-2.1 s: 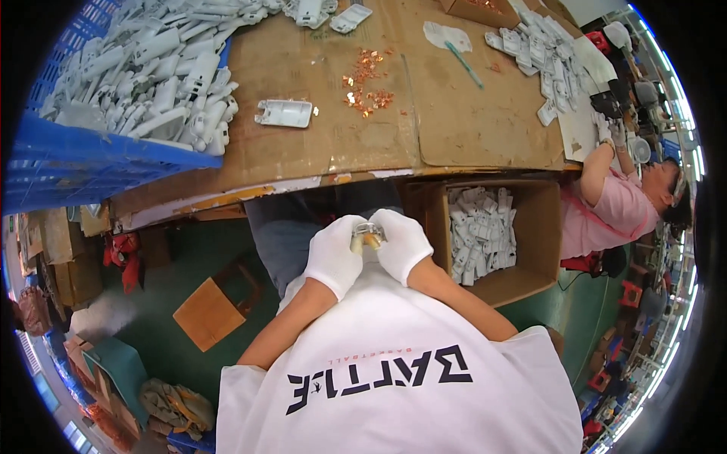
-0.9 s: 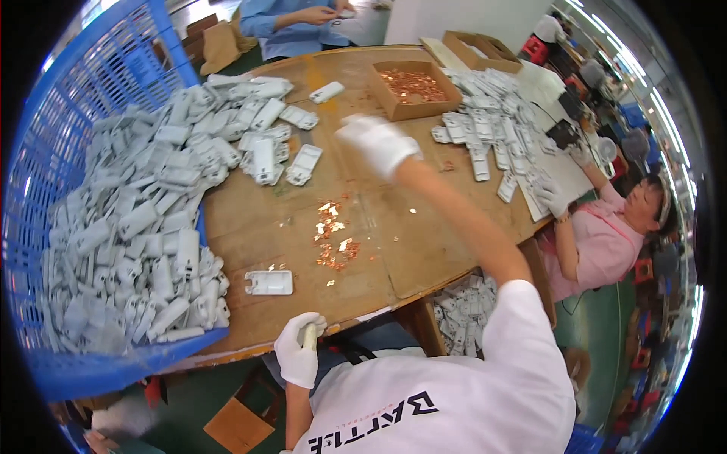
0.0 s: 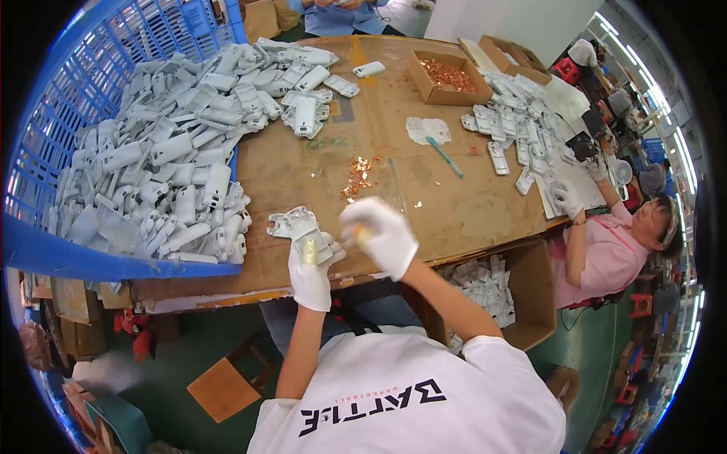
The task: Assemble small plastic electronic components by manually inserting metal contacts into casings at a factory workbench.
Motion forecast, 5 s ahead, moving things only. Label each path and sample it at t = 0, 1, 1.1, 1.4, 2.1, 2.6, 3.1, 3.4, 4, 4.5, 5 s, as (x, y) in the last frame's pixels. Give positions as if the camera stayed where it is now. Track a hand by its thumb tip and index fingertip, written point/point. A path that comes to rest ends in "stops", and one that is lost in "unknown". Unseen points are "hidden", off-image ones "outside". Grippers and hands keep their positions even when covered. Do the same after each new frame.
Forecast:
white plastic casing: (316, 242) (341, 248) (340, 247) (339, 245) (369, 318) (384, 320) (386, 320) (385, 321) (370, 289) (364, 258) (379, 210)
left hand: (309, 239)/(315, 230) (344, 249)/(330, 241) (344, 248)/(329, 240) (346, 241)/(329, 235) (363, 311)/(357, 302) (380, 316)/(377, 310) (385, 315)/(384, 309) (386, 317)/(384, 313) (370, 286)/(377, 272) (371, 252)/(369, 241) (387, 200)/(385, 196)
right hand: (350, 235)/(347, 220) (373, 185)/(373, 179) (368, 190)/(369, 184) (342, 237)/(339, 229) (368, 308)/(361, 298) (387, 318)/(384, 309) (383, 324)/(386, 318) (381, 326)/(385, 317) (374, 312)/(374, 286) (368, 285)/(367, 260) (385, 229)/(383, 210)

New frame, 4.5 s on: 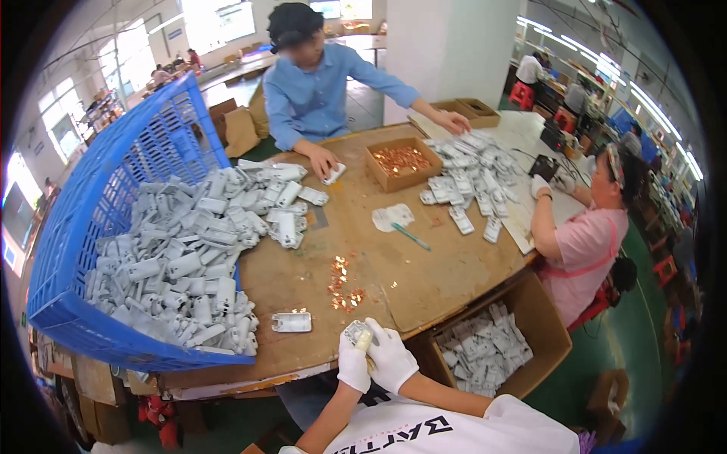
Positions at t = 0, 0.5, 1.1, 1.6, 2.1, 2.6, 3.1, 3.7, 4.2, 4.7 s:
white plastic casing: (360, 338) (368, 295) hidden hidden hidden hidden hidden hidden hidden hidden
white plastic casing: (287, 228) (287, 228) (282, 221) (278, 215) (331, 345) (323, 389) (324, 393) (326, 369) (317, 372) (341, 378)
left hand: (363, 332)/(361, 323) (369, 286)/(369, 283) (364, 336)/(367, 327) (301, 363)/(299, 349) (328, 352)/(314, 326) (324, 396)/(308, 376) (326, 404)/(310, 383) (326, 370)/(315, 366) (316, 372)/(306, 367) (341, 378)/(333, 371)
right hand: (365, 359)/(361, 339) (372, 311)/(367, 296) (306, 228)/(288, 226) (295, 223)/(284, 220) (354, 285)/(353, 271) (373, 269)/(371, 266) (376, 261)/(371, 260) (338, 333)/(329, 330) (320, 366)/(310, 364) (339, 373)/(331, 368)

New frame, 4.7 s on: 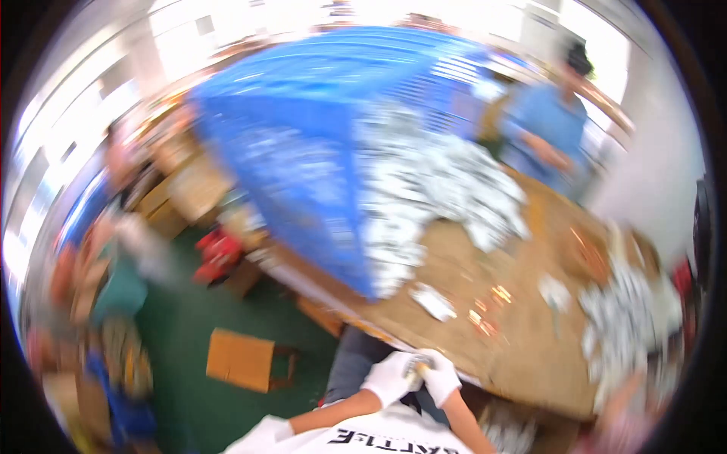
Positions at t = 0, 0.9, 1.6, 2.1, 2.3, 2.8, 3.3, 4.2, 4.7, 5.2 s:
white plastic casing: (416, 371) (419, 402) (422, 395) (440, 371) (440, 367) (461, 349) (464, 349) (495, 311) hidden hidden
left hand: (418, 371)/(416, 360) (422, 397)/(427, 392) (420, 394)/(425, 389) (442, 366)/(449, 359) (444, 364)/(451, 357) (461, 341)/(469, 333) (460, 337)/(472, 335) (489, 308)/(491, 300) (390, 367)/(394, 365) (393, 354)/(396, 353)
right hand: (417, 366)/(416, 357) (423, 402)/(424, 394) (417, 403)/(445, 377) (432, 390)/(450, 372) (435, 384)/(449, 369) (457, 369)/(464, 350) (455, 370)/(458, 356) (512, 323)/(512, 311) (539, 261)/(546, 250) (474, 248)/(479, 242)

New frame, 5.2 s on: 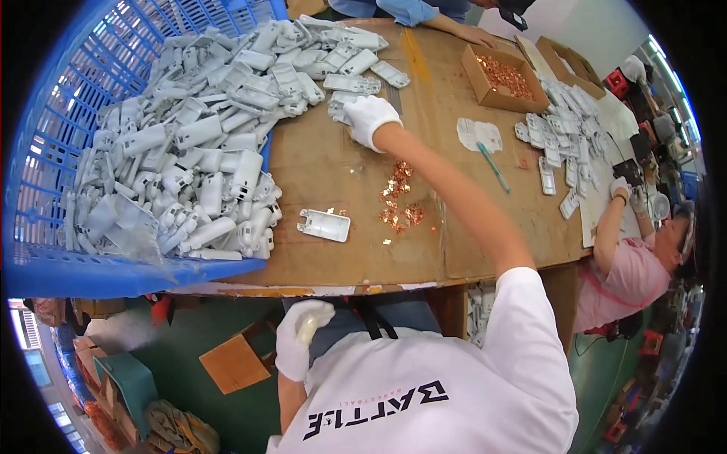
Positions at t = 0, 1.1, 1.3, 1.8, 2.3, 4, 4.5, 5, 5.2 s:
white plastic casing: (344, 111) (323, 271) (327, 266) (327, 260) (336, 270) hidden (380, 329) stops
left hand: (315, 315)/(321, 305) (332, 276)/(316, 255) (336, 271)/(319, 249) (331, 259)/(314, 243) (339, 261)/(327, 248) (373, 312)/(371, 296) (381, 317)/(381, 301) (379, 313)/(378, 295) (374, 315)/(376, 296)
right hand: (353, 130)/(355, 120) (351, 210)/(341, 207) (352, 207)/(343, 206) (357, 203)/(350, 195) (342, 255)/(336, 248) (372, 296)/(370, 288) (385, 328)/(377, 317) (383, 326)/(374, 309) (380, 331)/(375, 312)

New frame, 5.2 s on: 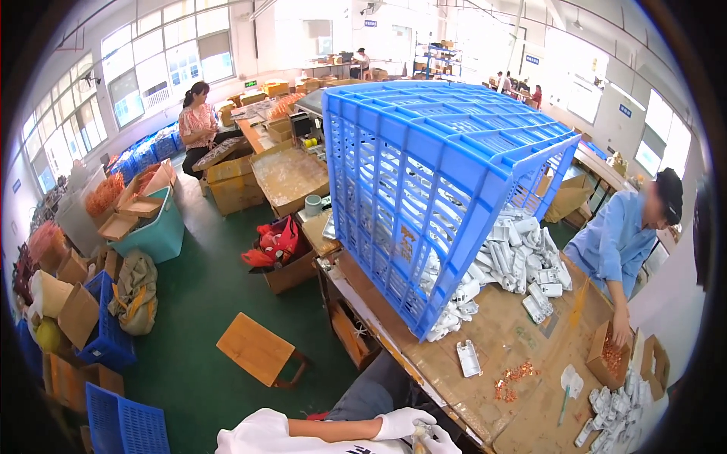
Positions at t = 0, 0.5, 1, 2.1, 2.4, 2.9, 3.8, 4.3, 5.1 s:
white plastic casing: (423, 437) (428, 439) (437, 436) (447, 406) (453, 402) (447, 407) (461, 408) stops
left hand: (424, 432)/(434, 424) (421, 439)/(434, 434) (432, 426)/(441, 424) (447, 398)/(452, 395) (453, 401)/(462, 391) (452, 405)/(456, 400) (457, 396)/(470, 400) (463, 399)/(473, 398) (464, 403)/(467, 403)
right hand: (417, 443)/(424, 431) (414, 445)/(424, 434) (435, 431)/(440, 431) (452, 409)/(469, 397) (442, 419)/(465, 404) (435, 420)/(452, 410) (444, 423)/(466, 410) stops

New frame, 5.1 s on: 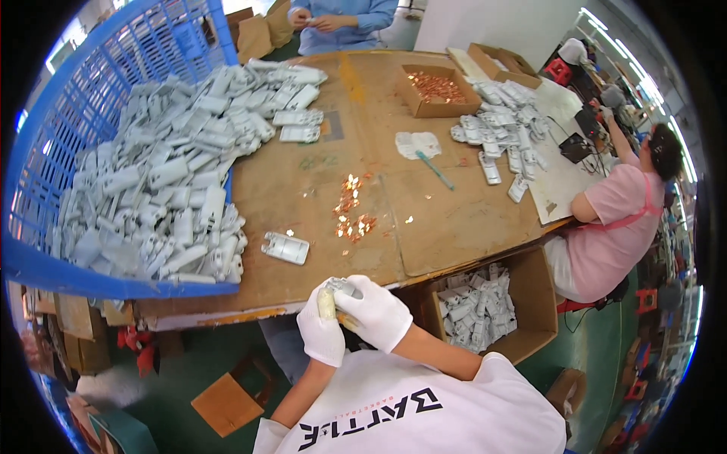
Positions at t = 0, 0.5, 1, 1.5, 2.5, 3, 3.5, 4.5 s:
white plastic casing: (342, 295) (361, 264) (365, 265) (362, 271) (397, 252) (390, 255) hidden hidden
left hand: (329, 292)/(335, 283) (343, 259)/(355, 252) (349, 260)/(360, 253) (349, 262)/(361, 256) (377, 247)/(389, 228) (376, 256)/(379, 237) outside (364, 386)/(388, 352)
right hand: (343, 316)/(334, 295) (357, 284)/(355, 266) (360, 287)/(359, 268) (363, 295)/(362, 271) (391, 279)/(390, 250) (388, 282)/(382, 257) (487, 156)/(488, 145) (322, 138)/(322, 131)

